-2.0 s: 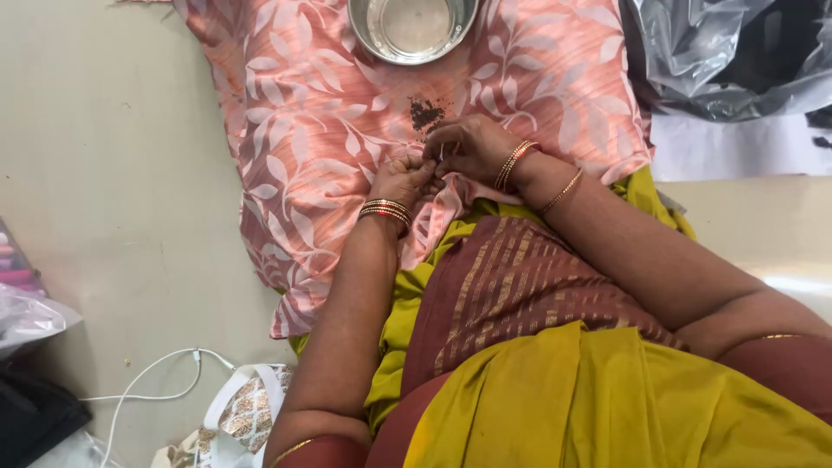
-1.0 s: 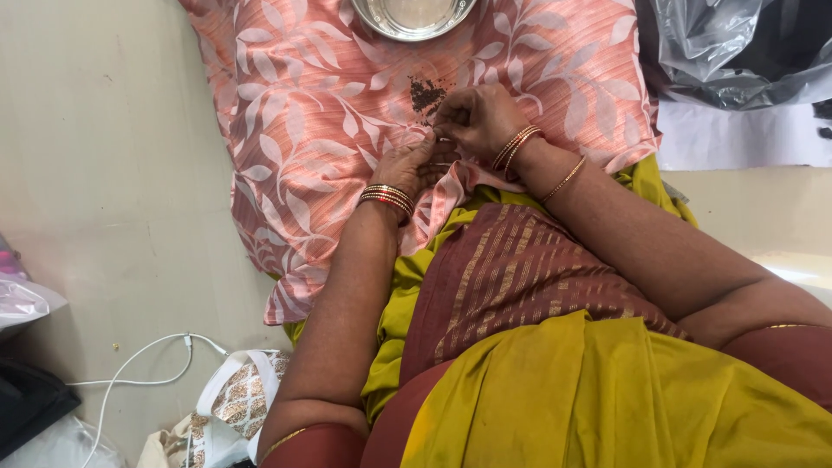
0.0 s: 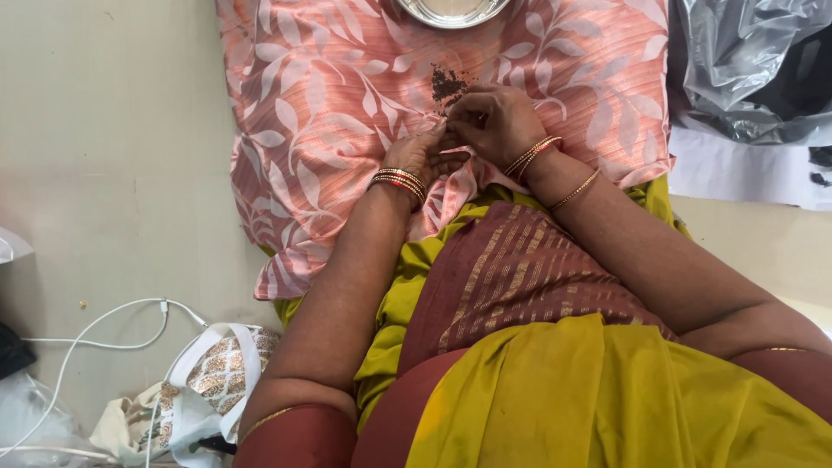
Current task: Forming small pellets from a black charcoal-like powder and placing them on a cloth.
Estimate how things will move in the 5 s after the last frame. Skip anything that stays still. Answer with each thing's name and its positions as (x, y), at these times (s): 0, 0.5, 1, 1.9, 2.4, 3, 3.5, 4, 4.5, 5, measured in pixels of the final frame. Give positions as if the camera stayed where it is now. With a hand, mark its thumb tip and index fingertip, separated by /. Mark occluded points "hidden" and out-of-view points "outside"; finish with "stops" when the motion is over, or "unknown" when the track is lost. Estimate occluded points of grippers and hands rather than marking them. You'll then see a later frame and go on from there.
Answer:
small black mesh piece: (447, 125) (444, 124) (443, 122) (457, 130) (459, 127) (462, 126) (464, 133) stops
left hand: (439, 118)/(455, 132) (436, 117)/(453, 128) (438, 113)/(447, 127) (453, 115)/(450, 138) (458, 124)/(467, 142) (458, 121)/(464, 136) (460, 130)/(470, 138) stops
right hand: (452, 124)/(453, 115) (449, 125)/(449, 119) (445, 125)/(450, 123) (461, 126)/(452, 118) (461, 127)/(458, 119) (465, 125)/(462, 118) (468, 131)/(467, 122) stops

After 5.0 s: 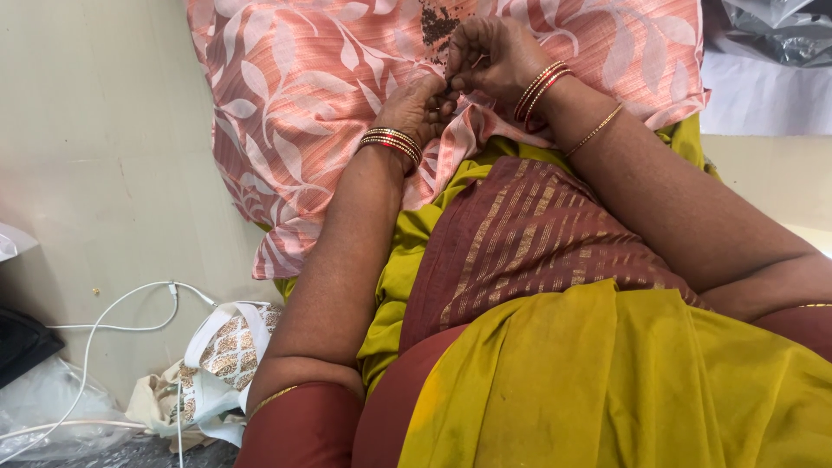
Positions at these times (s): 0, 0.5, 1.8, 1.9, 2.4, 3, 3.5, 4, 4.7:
small black mesh piece: (449, 85) (448, 87) (443, 77) (443, 70) (440, 70) (441, 78) (450, 75) (464, 81) (474, 83)
left hand: (444, 78)/(448, 82) (439, 83)/(451, 101) (441, 75)/(447, 86) (440, 69)/(446, 84) (437, 67)/(437, 66) (435, 71)/(439, 75) (447, 82)/(454, 80) (454, 82)/(458, 78) (468, 80)/(475, 78)
right hand: (453, 84)/(453, 70) (455, 84)/(451, 63) (450, 82)/(444, 66) (449, 79)/(445, 64) (447, 67)/(443, 60) (444, 77)/(440, 65) (457, 78)/(439, 71) (474, 82)/(477, 72) (473, 88)/(475, 76)

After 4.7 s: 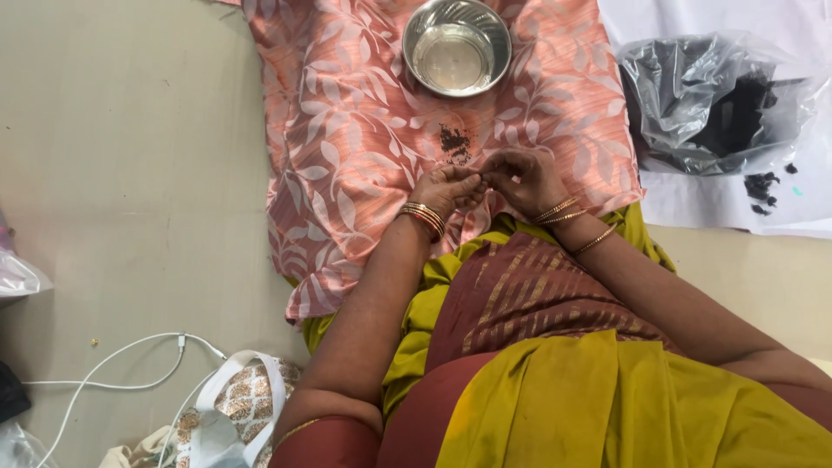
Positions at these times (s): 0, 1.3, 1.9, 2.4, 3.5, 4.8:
right hand: (485, 175)/(486, 168) (491, 178)/(493, 172) (496, 184)/(482, 166) (486, 191)/(488, 179) (501, 205)/(486, 175) (488, 199)/(487, 183)

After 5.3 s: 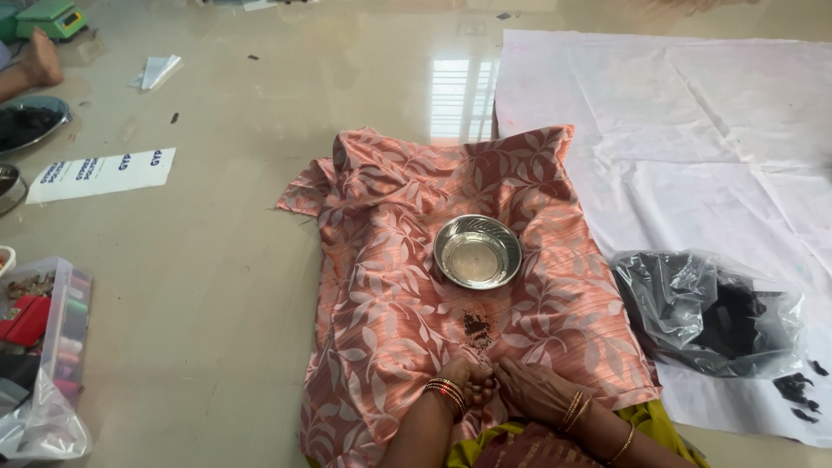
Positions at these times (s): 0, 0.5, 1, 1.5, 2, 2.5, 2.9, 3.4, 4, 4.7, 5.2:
left hand: (488, 372)/(488, 373) (504, 376)/(504, 372) (490, 369)/(491, 367) (497, 367)/(494, 367) (500, 364)/(508, 361) (490, 366)/(489, 366) (496, 366)/(492, 366) (500, 372)/(496, 368) (496, 377)/(491, 369) (484, 381)/(487, 370) (488, 386)/(489, 378)
right hand: (508, 392)/(499, 367) (513, 365)/(524, 379) (505, 382)/(494, 366) (504, 385)/(503, 364) (514, 356)/(520, 374) (498, 377)/(494, 337) (504, 370)/(501, 332) (502, 363)/(516, 350) (502, 367)/(511, 351) (498, 374)/(507, 357) (496, 381)/(508, 361)

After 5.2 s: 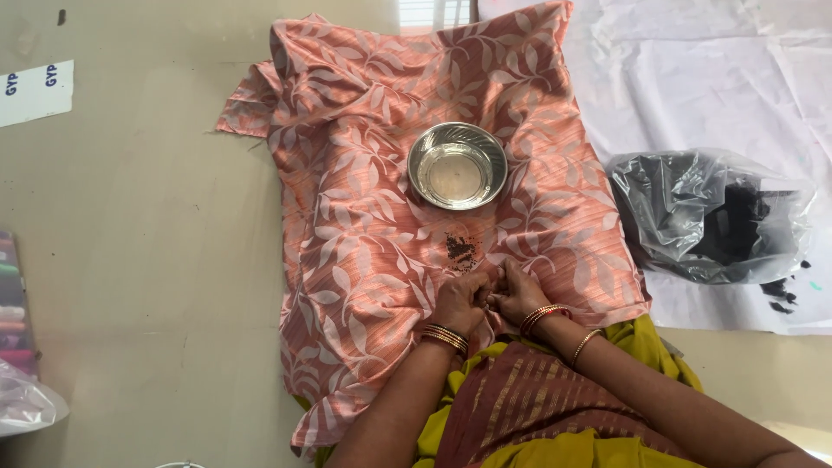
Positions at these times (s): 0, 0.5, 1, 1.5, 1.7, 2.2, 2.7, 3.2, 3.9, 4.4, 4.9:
small black mesh piece: (489, 298) (589, 295) (698, 292) (769, 305) hidden hidden hidden hidden hidden hidden hidden
small black mesh piece: hidden hidden hidden hidden hidden hidden (744, 227) (744, 218) (444, 282) (456, 299) (435, 293)
left hand: (479, 306)/(480, 299) (477, 293)/(468, 263) (458, 288)/(456, 281) (467, 306)/(463, 298) (470, 306)/(466, 300) (474, 304)/(472, 301) (483, 307)/(479, 306) (479, 299)/(479, 300) (424, 272)/(426, 267) (430, 284)/(433, 283) (419, 285)/(419, 281)
right hand: (487, 300)/(498, 280) (493, 276)/(502, 246) (705, 297)/(720, 290) (777, 297)/(789, 303) (773, 244)/(778, 245) (690, 251)/(688, 244) (724, 229)/(738, 210) (749, 198)/(751, 193) (479, 260)/(471, 253) (483, 289)/(478, 286) (477, 296)/(475, 286)

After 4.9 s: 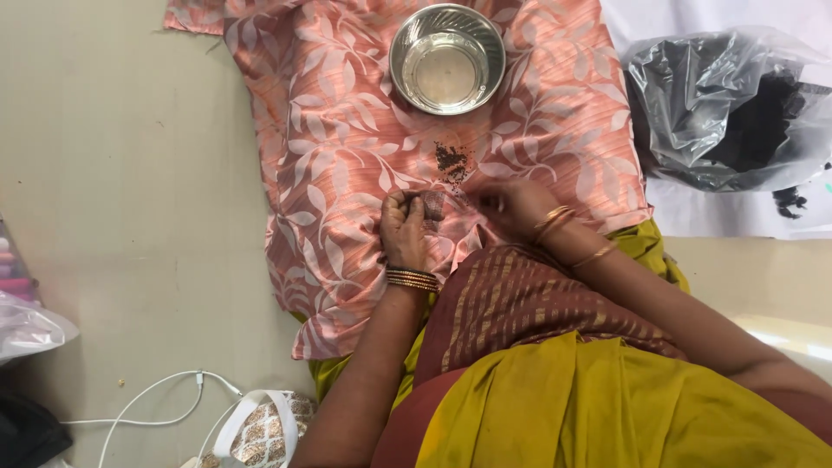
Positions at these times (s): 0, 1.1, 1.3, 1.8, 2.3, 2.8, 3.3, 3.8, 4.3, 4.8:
small black mesh piece: (435, 205) hidden hidden hidden hidden hidden (463, 202) stops
left hand: (418, 198)/(418, 193) (474, 261)/(476, 252) (470, 256)/(471, 247) (466, 242)/(468, 234) (465, 226)/(466, 218) (448, 198)/(443, 195) (458, 206)/(449, 187) (460, 209)/(458, 194) stops
right hand: (482, 207)/(480, 196) (561, 172)/(534, 159) (483, 215)/(469, 209) (440, 180)/(433, 139) (449, 180)/(442, 171) (467, 156)/(457, 148) (470, 148)/(466, 141) (476, 199)/(469, 188) (474, 200)/(466, 190) (487, 167)/(474, 149)

